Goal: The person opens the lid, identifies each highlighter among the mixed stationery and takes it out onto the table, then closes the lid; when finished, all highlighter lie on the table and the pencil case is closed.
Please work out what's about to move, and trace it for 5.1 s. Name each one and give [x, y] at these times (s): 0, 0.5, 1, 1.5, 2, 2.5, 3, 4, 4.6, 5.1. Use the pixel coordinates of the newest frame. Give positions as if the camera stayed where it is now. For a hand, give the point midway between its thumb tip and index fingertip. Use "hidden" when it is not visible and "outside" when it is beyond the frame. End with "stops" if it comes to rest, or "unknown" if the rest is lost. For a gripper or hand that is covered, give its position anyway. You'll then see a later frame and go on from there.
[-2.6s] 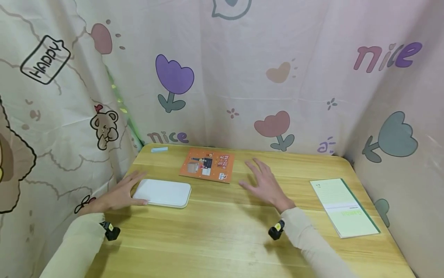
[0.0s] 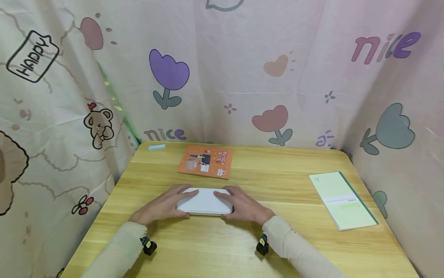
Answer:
gray-green highlighter: hidden hidden hidden [204, 198] [204, 198] [204, 198] [204, 198] [212, 192] [261, 167] [267, 166]
left hand: [189, 206] [188, 205] [186, 196] [181, 182] [173, 194] [183, 199] stops
right hand: [213, 207] [213, 207] [218, 201] [226, 202] [220, 193] [221, 190] [213, 199] [220, 192] [272, 169] [276, 167]

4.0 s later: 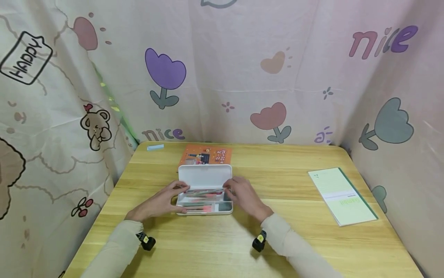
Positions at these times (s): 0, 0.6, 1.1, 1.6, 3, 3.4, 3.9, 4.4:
gray-green highlighter: [211, 192] [260, 165] [267, 164] stops
peach highlighter: hidden [204, 200] [204, 200] [204, 200] [204, 200] [204, 200] [204, 199] [232, 181]
right hand: [220, 191] [271, 167] [276, 165] [276, 166] [214, 197] [211, 203] [212, 201] [240, 182]

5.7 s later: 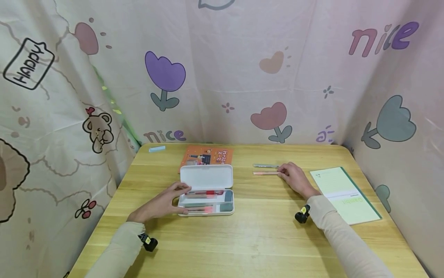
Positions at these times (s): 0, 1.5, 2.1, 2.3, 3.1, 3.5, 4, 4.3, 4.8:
peach highlighter: [201, 196] [201, 196] [201, 196] [201, 196] [201, 198] [203, 199] [226, 185] [248, 178] [270, 179]
right hand: [275, 174] [275, 175] [242, 178] [226, 189] [207, 201] [211, 198] [236, 186] [257, 181] [281, 181]

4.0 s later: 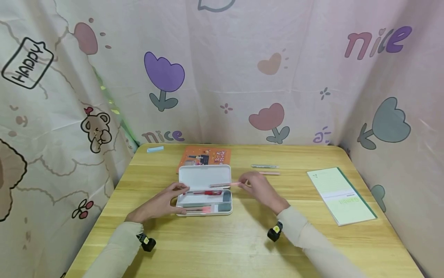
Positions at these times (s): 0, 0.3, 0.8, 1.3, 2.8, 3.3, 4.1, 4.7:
peach highlighter: [225, 185] [246, 178] [268, 179] stops
right hand: [234, 186] [255, 181] [279, 181] [277, 183] [264, 179] [218, 199] [202, 212] [198, 210]

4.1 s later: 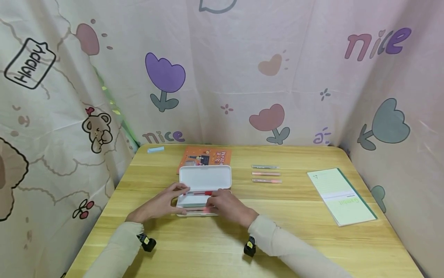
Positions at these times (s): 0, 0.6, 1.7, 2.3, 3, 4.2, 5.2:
coral pink highlighter: [197, 209] [197, 209] [198, 207] [238, 187] [266, 190] stops
right hand: [202, 212] [199, 211] [200, 208] [245, 189] [274, 193] [269, 189] [206, 210]

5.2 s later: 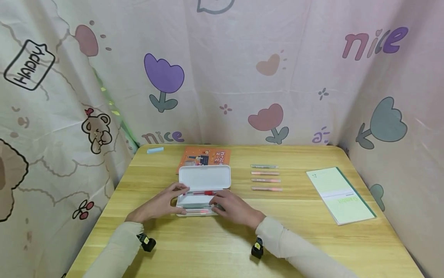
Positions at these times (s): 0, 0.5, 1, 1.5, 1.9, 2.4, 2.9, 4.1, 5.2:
teal green highlighter: [198, 207] [198, 207] [197, 208] [196, 208] [198, 205] [225, 193] [264, 195] [268, 197] [269, 196]
right hand: [206, 210] [202, 210] [201, 210] [201, 208] [202, 207] [233, 195] [271, 197] [273, 199] [209, 200]

